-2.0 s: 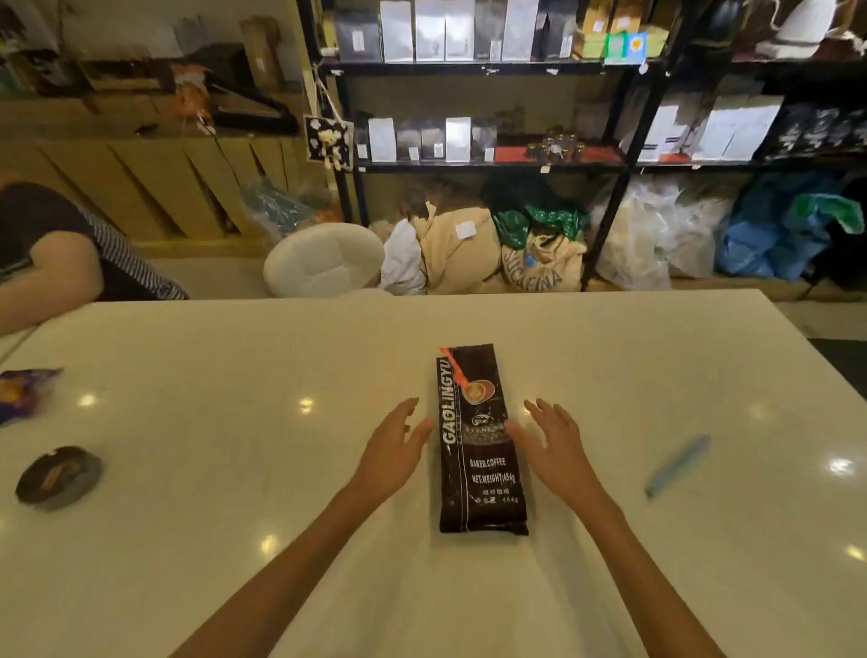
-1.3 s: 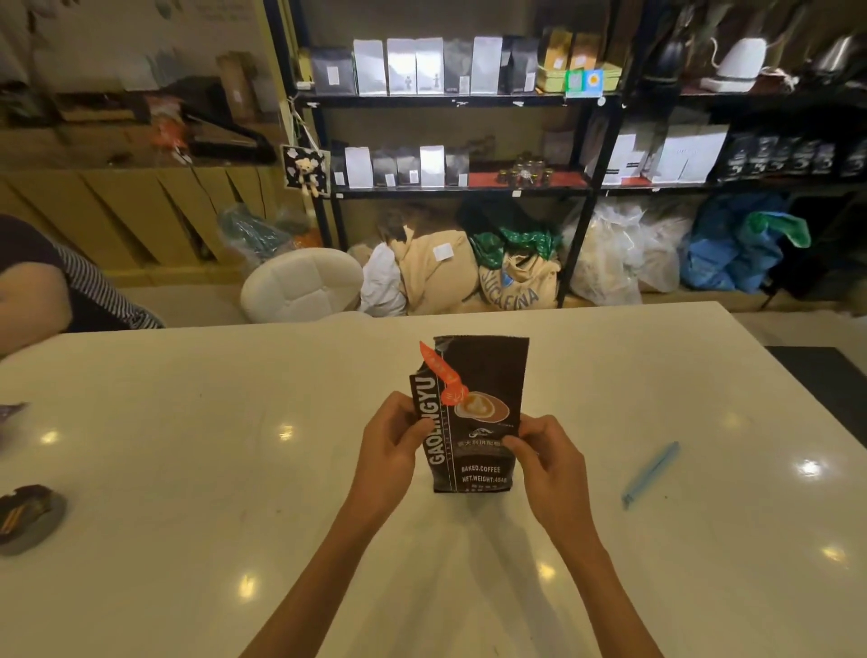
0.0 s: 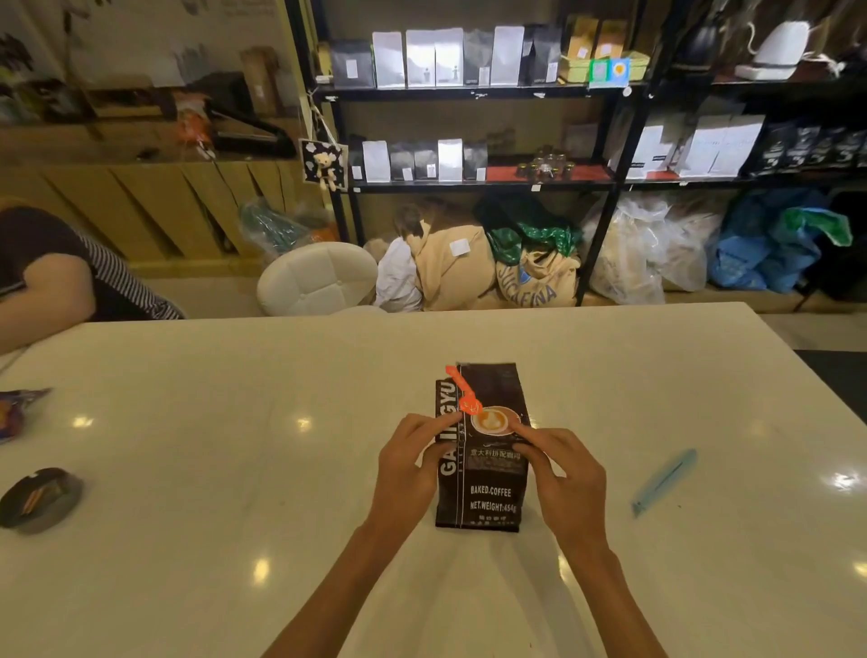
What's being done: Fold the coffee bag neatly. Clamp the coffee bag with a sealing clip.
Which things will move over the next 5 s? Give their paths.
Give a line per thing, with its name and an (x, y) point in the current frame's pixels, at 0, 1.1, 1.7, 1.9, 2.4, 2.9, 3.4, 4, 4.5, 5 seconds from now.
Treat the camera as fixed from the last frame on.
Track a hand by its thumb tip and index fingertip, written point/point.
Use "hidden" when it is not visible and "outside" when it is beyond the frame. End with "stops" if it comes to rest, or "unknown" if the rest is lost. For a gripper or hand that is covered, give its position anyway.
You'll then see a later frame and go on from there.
dark brown printed coffee bag: (482, 450) (474, 408) (468, 464) (461, 484) (516, 470) (564, 451) (556, 462) (550, 453) (543, 452) (539, 453)
light blue sealing clip: (664, 482) (664, 482) (664, 482) (664, 482) (647, 462) (571, 397) (566, 399) (605, 408) (595, 429) (588, 429)
left hand: (441, 440)/(453, 408) (456, 405)/(440, 390) (440, 413)/(445, 413) (433, 436)/(436, 434) (485, 430)/(500, 416) (544, 404)/(565, 419) (541, 414)/(540, 439) (536, 418)/(556, 432) (530, 413)/(540, 432) (513, 414)/(528, 434)
right hand: (524, 448)/(518, 421) (530, 374)/(505, 385) (521, 447)/(497, 461) (506, 479)/(493, 465) (668, 474)/(658, 462) (559, 440)/(556, 420) (582, 398)/(579, 371) (592, 415)/(576, 407) (565, 443)/(555, 425) (585, 441)/(572, 426)

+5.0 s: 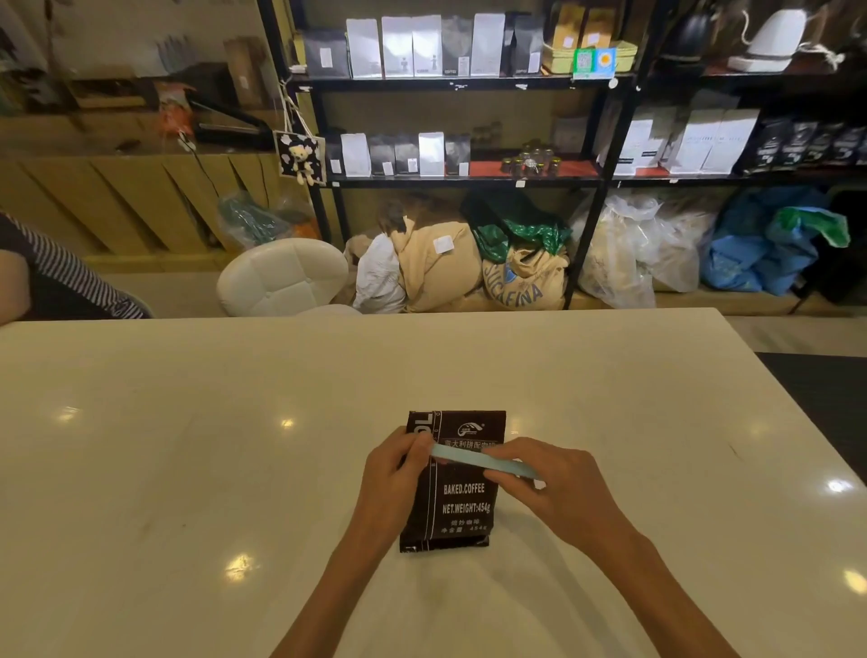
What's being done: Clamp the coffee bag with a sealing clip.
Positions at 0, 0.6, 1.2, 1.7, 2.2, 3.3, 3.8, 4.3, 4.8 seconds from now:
light blue sealing clip: (485, 461) (510, 445) (548, 426) (482, 454) (493, 459) (457, 429) stops
left hand: (425, 436)/(440, 459) (425, 440)/(439, 436) (414, 452)/(419, 424) (410, 437)/(439, 453) (412, 427)/(435, 451) (446, 453)/(446, 472) (417, 421)/(413, 407) (423, 420)/(424, 414) (419, 418)/(424, 414)
right hand: (492, 471)/(486, 451) (560, 469)/(549, 449) (591, 434)/(592, 422) (525, 461)/(526, 450) (540, 474)/(537, 462) (488, 433)/(513, 415) (486, 425)/(505, 409) stops

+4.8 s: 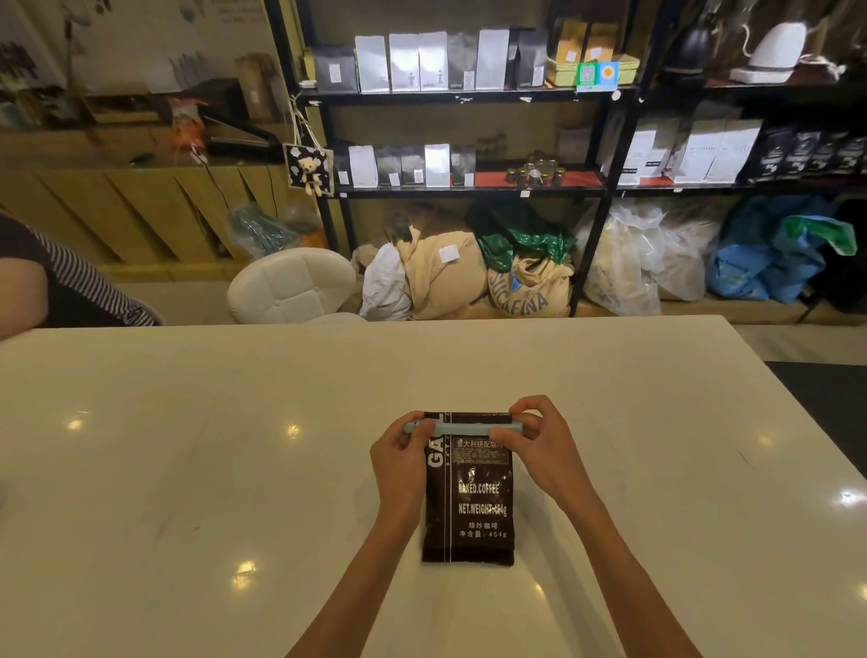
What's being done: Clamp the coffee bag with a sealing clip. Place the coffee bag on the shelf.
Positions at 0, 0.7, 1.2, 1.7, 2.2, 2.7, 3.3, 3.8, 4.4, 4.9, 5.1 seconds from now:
dark brown printed coffee bag: (469, 488) (469, 474) (564, 493) outside outside outside outside (806, 145) (600, 124) (504, 130) (492, 142)
light blue sealing clip: (463, 429) (463, 405) (571, 417) outside outside outside outside (788, 118) (594, 103) (502, 120) (493, 133)
left hand: (429, 422)/(433, 418) (449, 432)/(440, 411) (545, 468)/(533, 431) outside outside outside outside (805, 145)/(793, 152) (591, 132)/(586, 132) (501, 132)/(488, 131) (483, 149)/(484, 140)
right hand: (493, 428)/(512, 415) (486, 404)/(487, 404) (590, 465)/(586, 461) outside outside outside outside (824, 136)/(805, 149) (603, 101)/(595, 99) (512, 123)/(511, 117) (501, 133)/(501, 130)

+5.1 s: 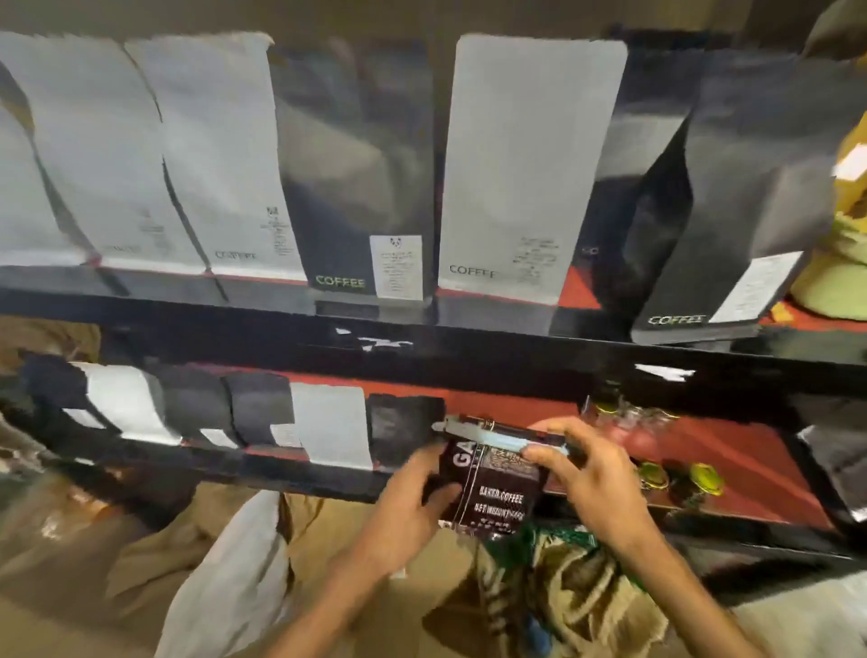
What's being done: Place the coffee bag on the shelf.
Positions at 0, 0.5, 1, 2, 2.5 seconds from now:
dark brown printed coffee bag: (490, 479) (477, 451) (486, 447) (477, 453) (476, 451)
light blue sealing clip: (496, 438) (489, 419) (496, 425) (482, 426) (482, 423)
left hand: (455, 491)/(464, 451) (412, 411)/(442, 390) (402, 405)/(440, 382) (415, 411)/(433, 396) (417, 410)/(432, 399)
right hand: (528, 451)/(529, 434) (509, 429)/(510, 419) (515, 432)/(517, 418) (506, 434)/(508, 420) (505, 429)/(507, 419)

